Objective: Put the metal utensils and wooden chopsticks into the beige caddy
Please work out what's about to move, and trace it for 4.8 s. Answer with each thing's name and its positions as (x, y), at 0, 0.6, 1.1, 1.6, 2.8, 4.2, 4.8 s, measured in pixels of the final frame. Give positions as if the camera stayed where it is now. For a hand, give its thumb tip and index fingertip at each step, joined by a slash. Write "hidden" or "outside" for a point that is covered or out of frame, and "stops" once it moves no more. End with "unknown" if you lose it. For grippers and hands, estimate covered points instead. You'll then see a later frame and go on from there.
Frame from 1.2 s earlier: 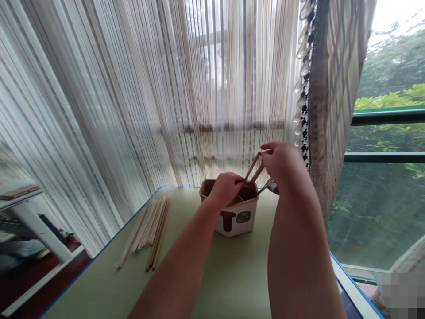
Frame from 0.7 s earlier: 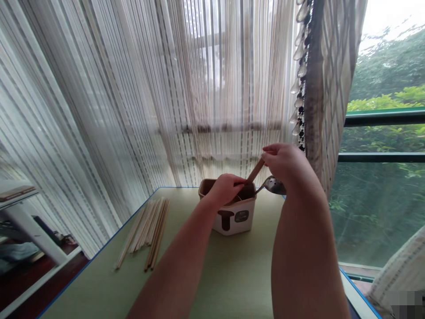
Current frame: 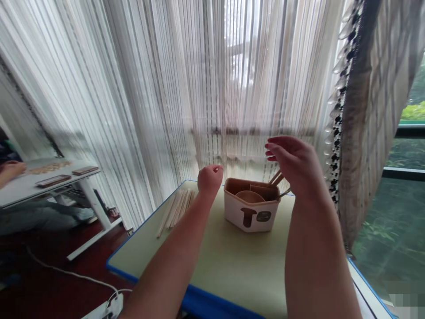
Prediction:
brown wooden chopstick: (188, 221) (186, 227) (193, 227) (200, 207) (222, 181) (295, 144) (281, 153)
left hand: (221, 168)/(220, 169) (173, 185)/(179, 188) (182, 187)/(186, 193) (185, 194)/(188, 189) (215, 209)/(218, 209) (276, 175)/(276, 170) (274, 172)/(274, 172)
right hand: (270, 146)/(266, 143) (192, 220)/(184, 217) (194, 222)/(190, 223) (201, 204)/(197, 203) (222, 166)/(223, 164) (295, 144)/(293, 142) (280, 153)/(278, 155)

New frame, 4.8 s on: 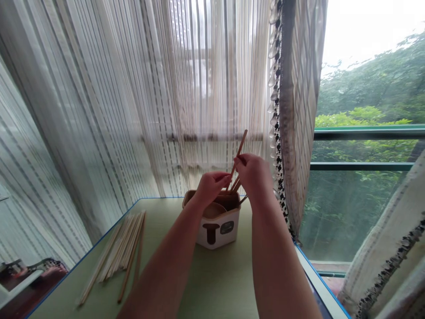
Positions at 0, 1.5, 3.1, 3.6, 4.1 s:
brown wooden chopstick: (237, 159) (238, 177) hidden (236, 179) (236, 179)
left hand: (232, 179)/(233, 178) (234, 188)/(238, 184) unknown
right hand: (236, 159)/(235, 162) (248, 162)/(246, 158) (229, 157)/(220, 151) (148, 200)/(141, 186) (132, 266)/(135, 263)

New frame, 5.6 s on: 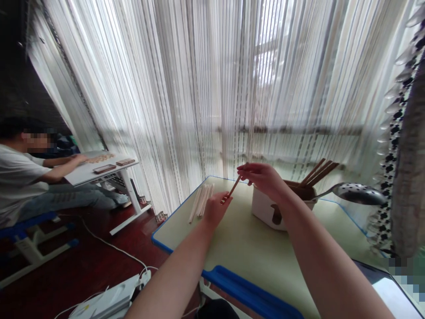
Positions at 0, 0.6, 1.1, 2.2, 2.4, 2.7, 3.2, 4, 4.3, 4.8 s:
brown wooden chopstick: (234, 187) (271, 150) (334, 134) (322, 155) (323, 158) (321, 163) (316, 171) stops
left hand: (231, 197)/(231, 194) (258, 177)/(256, 177) (315, 163)/(316, 163) (307, 177)/(309, 175) (308, 181)/(309, 180) (308, 181)/(308, 180) (306, 181)/(307, 181) stops
right hand: (240, 172)/(237, 169) (277, 153)/(272, 151) (337, 139)/(329, 136) (323, 154)/(320, 154) (330, 150)/(327, 150) (327, 155)/(325, 155) (330, 155)/(327, 153) (327, 160)/(323, 159) stops

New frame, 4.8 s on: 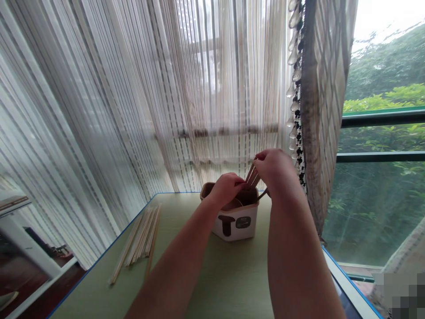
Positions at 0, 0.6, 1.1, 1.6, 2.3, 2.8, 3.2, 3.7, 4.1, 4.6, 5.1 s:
brown wooden chopstick: (153, 242) (153, 242) (153, 242) (153, 242) (160, 249) (165, 245) (166, 203) (192, 169) (196, 169) (244, 151) (251, 154)
left hand: (245, 185)/(246, 186) (246, 184)/(244, 180) (177, 152)/(178, 146) (143, 207)/(143, 203) (143, 207)/(145, 203) (142, 209)/(138, 203) (145, 214)/(144, 204) (176, 214)/(175, 200) (186, 204)/(191, 200) (229, 173)/(232, 173) (240, 178)/(245, 173)
right hand: (256, 161)/(254, 159) (253, 156)/(253, 156) (219, 155)/(220, 156) (157, 238)/(150, 234) (159, 256)/(153, 258) (160, 256)/(156, 260) (161, 212)/(160, 210) (184, 166)/(187, 165) (188, 162)/(190, 160) (255, 136)/(252, 134) (254, 143)/(253, 143)

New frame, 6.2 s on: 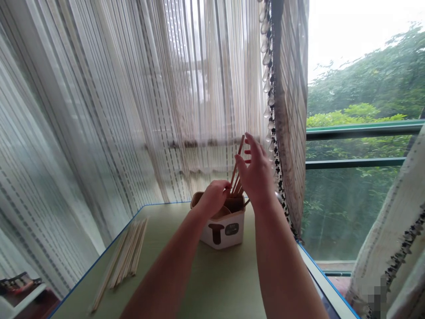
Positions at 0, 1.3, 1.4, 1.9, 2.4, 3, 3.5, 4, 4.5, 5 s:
brown wooden chopstick: (236, 165) (236, 180) stops
pale chopsticks in clear wrapper: hidden hidden hidden hidden hidden hidden (128, 252) (128, 252) (139, 247) (158, 237)
left hand: (228, 189)/(232, 190) (229, 192)/(233, 192) (230, 192)/(234, 191) (229, 194)/(236, 192) (229, 194)/(232, 197) (193, 176)/(193, 181) (116, 226)/(121, 224) (124, 226)/(127, 222) (130, 227)/(127, 219) (140, 227)/(142, 218)
right hand: (240, 157)/(240, 139) (247, 177)/(237, 168) (247, 177)/(237, 168) (245, 177)/(236, 168) (239, 171)/(236, 168) (211, 167)/(208, 148) (145, 250)/(138, 242) (138, 274)/(131, 262) (146, 264)/(143, 261) (174, 243)/(171, 243)

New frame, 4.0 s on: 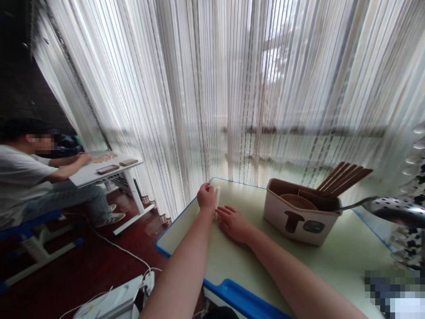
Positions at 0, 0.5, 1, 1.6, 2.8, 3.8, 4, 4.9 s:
pale chopsticks in clear wrapper: (217, 203) (223, 204) (233, 203) (255, 188) (273, 191) (347, 150) (338, 159) (314, 163)
left hand: (210, 187)/(210, 184) (214, 188)/(211, 182) (220, 191)/(220, 185) (247, 200)/(248, 202) (267, 206)/(269, 207) (342, 174)/(337, 176) (336, 181)/(331, 184) (307, 164)/(306, 175)
right hand: (221, 221)/(215, 212) (225, 218)/(221, 215) (244, 213)/(241, 212) (267, 182)/(262, 177) (274, 165)/(270, 168) (349, 150)/(335, 153) (337, 156)/(329, 161) (318, 171)/(312, 174)

